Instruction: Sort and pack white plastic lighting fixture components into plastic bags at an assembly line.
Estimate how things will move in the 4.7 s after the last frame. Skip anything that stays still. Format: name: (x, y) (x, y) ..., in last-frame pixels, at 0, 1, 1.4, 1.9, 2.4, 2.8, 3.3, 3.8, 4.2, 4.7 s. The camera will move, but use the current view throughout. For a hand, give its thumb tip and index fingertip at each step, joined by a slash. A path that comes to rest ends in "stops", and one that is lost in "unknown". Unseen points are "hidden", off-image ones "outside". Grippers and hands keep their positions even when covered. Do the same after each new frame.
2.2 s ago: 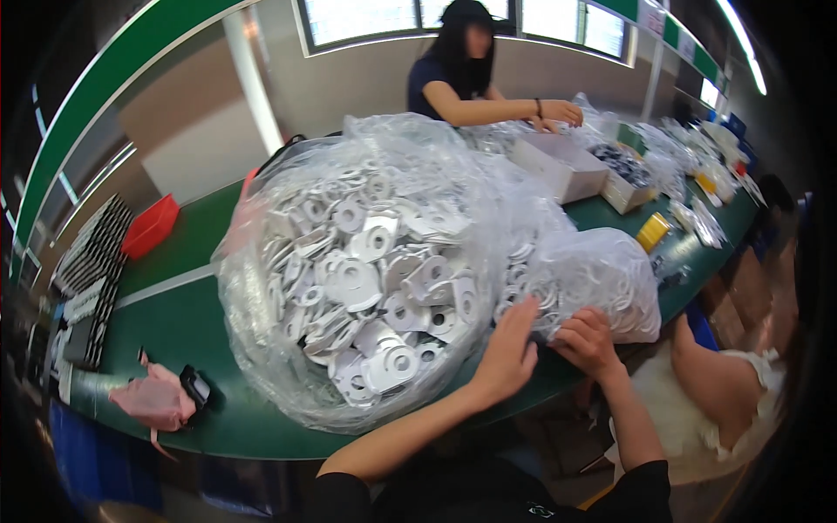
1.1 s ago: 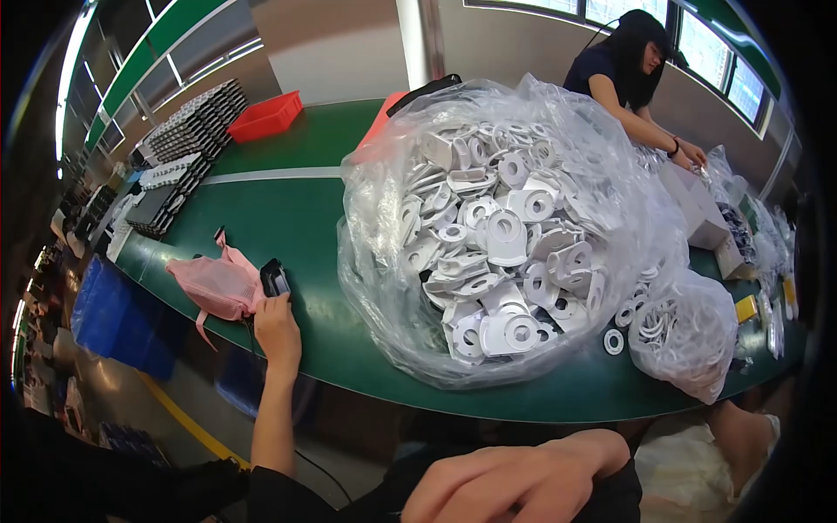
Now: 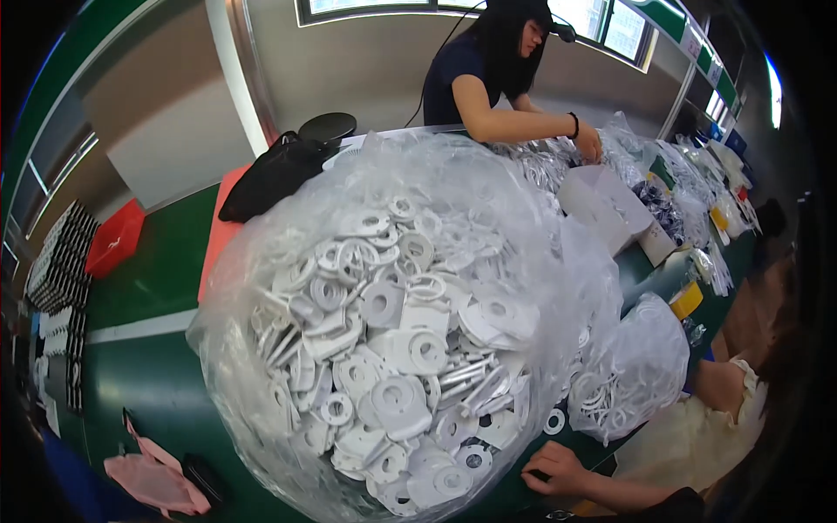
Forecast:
white plastic plate with hole: (441, 481) (441, 481) (441, 481) (477, 440) (475, 444) (478, 444) (458, 444) (463, 436) (466, 446) (469, 447)
white plastic washer: (553, 421) (556, 411) (547, 418) (472, 414) (469, 424) (472, 419) (453, 406) (455, 407) (456, 414) (460, 414)
thin white plastic ring: hidden hidden hidden hidden hidden (619, 369) (463, 400) (458, 402) stops
left hand: (579, 120)/(576, 123) outside/(424, 521) (448, 435)/(438, 418) (441, 405)/(448, 399) (460, 423)/(468, 415) (475, 428)/(476, 403) (464, 421)/(448, 385) (462, 428)/(448, 388) (455, 422)/(453, 394) (460, 426)/(459, 398)
right hand: (526, 476)/(530, 471) (548, 420)/(558, 410) (539, 429)/(548, 426) (483, 431)/(484, 425) (589, 394)/(594, 390) (628, 382)/(629, 371) (488, 404)/(484, 394) (478, 408)/(472, 408) (477, 418)/(474, 411) (479, 411)/(476, 405)

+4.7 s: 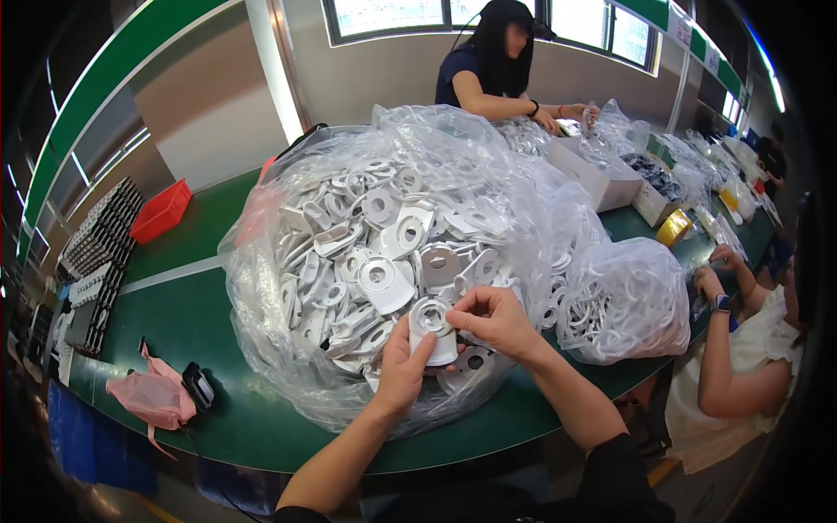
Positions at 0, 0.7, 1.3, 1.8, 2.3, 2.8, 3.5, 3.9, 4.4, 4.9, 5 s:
white plastic plate with hole: (433, 332) (430, 344) (435, 353) (442, 363) (448, 332) (434, 332) (169, 310) (159, 311) stops
left hand: (433, 333)/(434, 310) (438, 342)/(434, 345) (436, 342)/(443, 346) (445, 344)/(440, 351) (466, 343)/(450, 317) (443, 347)/(435, 310) (188, 312)/(182, 314) (230, 385)/(219, 378) (264, 329)/(253, 312) (332, 298)/(328, 291) (325, 292)/(323, 289)
right hand: (451, 317)/(450, 317) (452, 334)/(447, 330) (456, 326)/(445, 323) (457, 336)/(457, 338) (480, 299)/(478, 307) (472, 316)/(460, 301) (466, 312)/(461, 305) (462, 320)/(456, 313) unknown

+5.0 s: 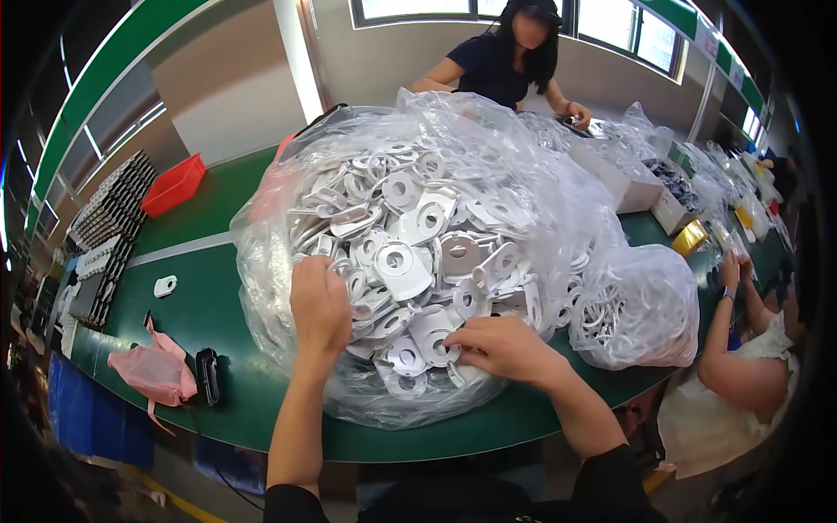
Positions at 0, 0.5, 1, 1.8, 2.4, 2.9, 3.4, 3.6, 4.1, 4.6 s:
white plastic plate with hole: (340, 272) (480, 353) (464, 352) (463, 346) (462, 331) (466, 341) (471, 344) (472, 352) (459, 328) (459, 339)
thin white plastic ring: hidden hidden hidden (593, 300) (466, 314) (466, 330) (472, 340) (474, 346) (449, 317) hidden
left hand: (340, 274)/(337, 270) (455, 338)/(466, 312) (453, 332)/(467, 338) (456, 342)/(467, 327) (459, 352)/(461, 315) (465, 347)/(467, 320) (466, 358)/(468, 327) (463, 349)/(466, 332) (447, 335)/(450, 324) (454, 339)/(465, 336)
right hand: (465, 359)/(456, 342) (479, 341)/(470, 326) (593, 321)/(593, 316) (602, 301)/(596, 297) (481, 302)/(473, 298) (478, 323)/(474, 314) (480, 329)/(471, 323) (475, 333)/(471, 331) (479, 314)/(471, 302) (477, 325)/(469, 320)

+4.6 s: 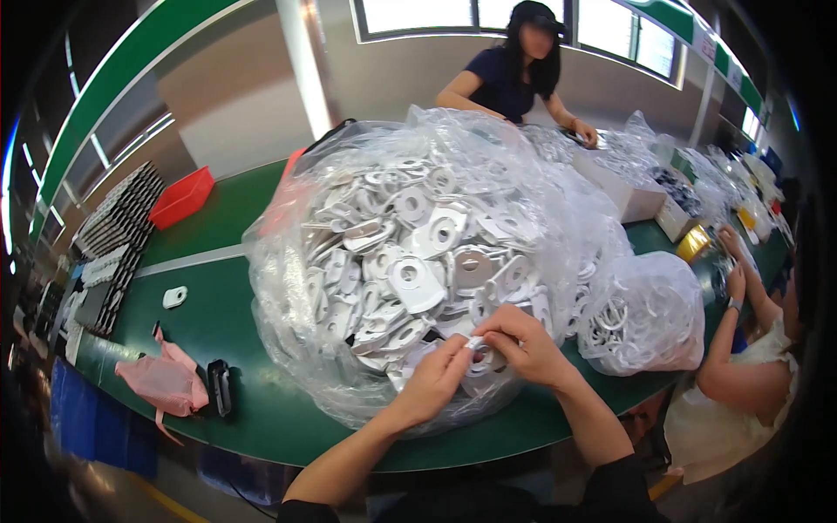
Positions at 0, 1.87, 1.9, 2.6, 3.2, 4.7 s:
white plastic plate with hole: (476, 350) (495, 344) (494, 344) (213, 289) (187, 303) (187, 303)
left hand: (468, 351)/(479, 348) (488, 363)/(480, 310) (488, 363)/(481, 310) (211, 288)/(203, 292) (407, 437)/(429, 436) (473, 340)/(482, 329)
right hand: (491, 338)/(483, 333) (504, 329)/(510, 322) (502, 331)/(510, 324) (502, 321)/(497, 310) (506, 313)/(503, 305) (574, 334)/(574, 324)

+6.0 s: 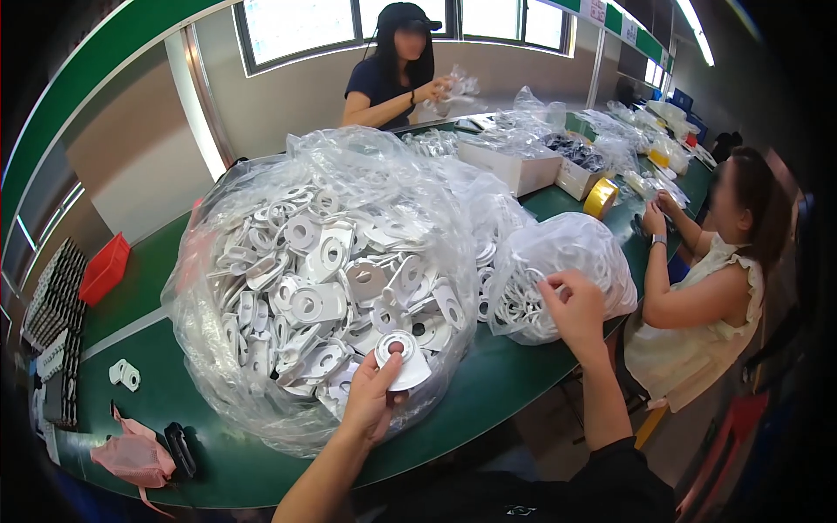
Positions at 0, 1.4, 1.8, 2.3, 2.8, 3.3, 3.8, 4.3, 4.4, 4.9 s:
white plastic plate with hole: (402, 361) (397, 358) (389, 360) (391, 368) (380, 368) (392, 384) (376, 342) (363, 342) (346, 350) (134, 368)
left hand: (401, 356)/(404, 348) (408, 360)/(409, 341) (414, 365)/(404, 337) (397, 354)/(397, 362) (414, 360)/(402, 344) (396, 354)/(398, 357) (402, 354)/(377, 329) (383, 353)/(364, 319) (353, 351)/(345, 323) (127, 368)/(127, 367)
right hand: (546, 286)/(552, 283) (442, 384)/(417, 361) (407, 332)/(398, 327) (405, 347)/(407, 347) (413, 320)/(405, 332) (409, 351)/(402, 349) (407, 319)/(404, 321) (400, 333)/(396, 307) (407, 326)/(397, 313) (401, 331)/(394, 324)

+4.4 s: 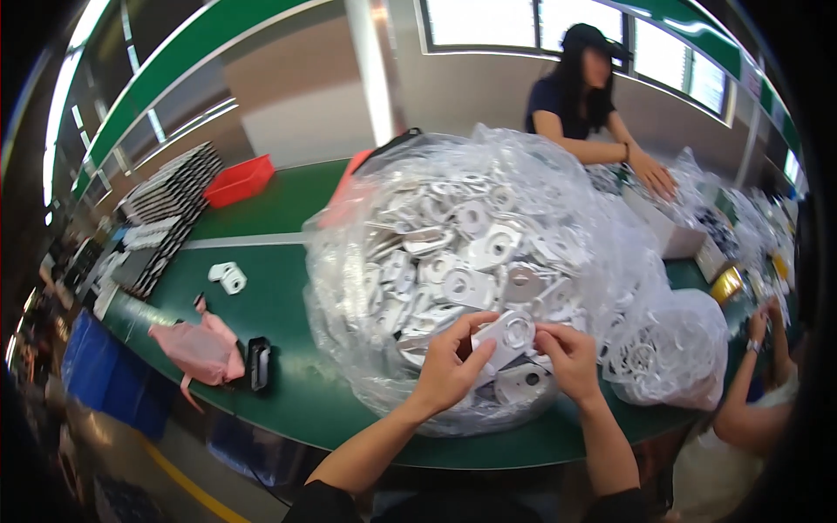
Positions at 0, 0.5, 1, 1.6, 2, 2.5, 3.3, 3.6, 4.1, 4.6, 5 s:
white plastic plate with hole: (504, 339) (245, 273) (256, 253) stops
white plastic plate with hole: hidden hidden hidden (471, 303) (515, 389) (526, 390) (533, 383) (529, 386) (528, 384) (524, 354) (523, 347)
left hand: (489, 342)/(492, 315) (237, 270)/(237, 269) (417, 287)/(408, 264) (460, 294)/(454, 291) (511, 352)/(535, 374) (534, 380)/(543, 375) (529, 396)/(540, 365) (529, 397)/(543, 368) (532, 389)/(540, 361) (523, 363)/(523, 350) (518, 353)/(514, 340)
right hand: (539, 339)/(535, 324) (533, 342)/(530, 334) (599, 309)/(600, 299) (602, 366)/(609, 364) (595, 380)/(605, 374) (653, 359)/(659, 349) (557, 366)/(546, 355) (547, 369)/(532, 361) (543, 363)/(536, 351) (534, 347)/(532, 345) (540, 330)/(531, 329)

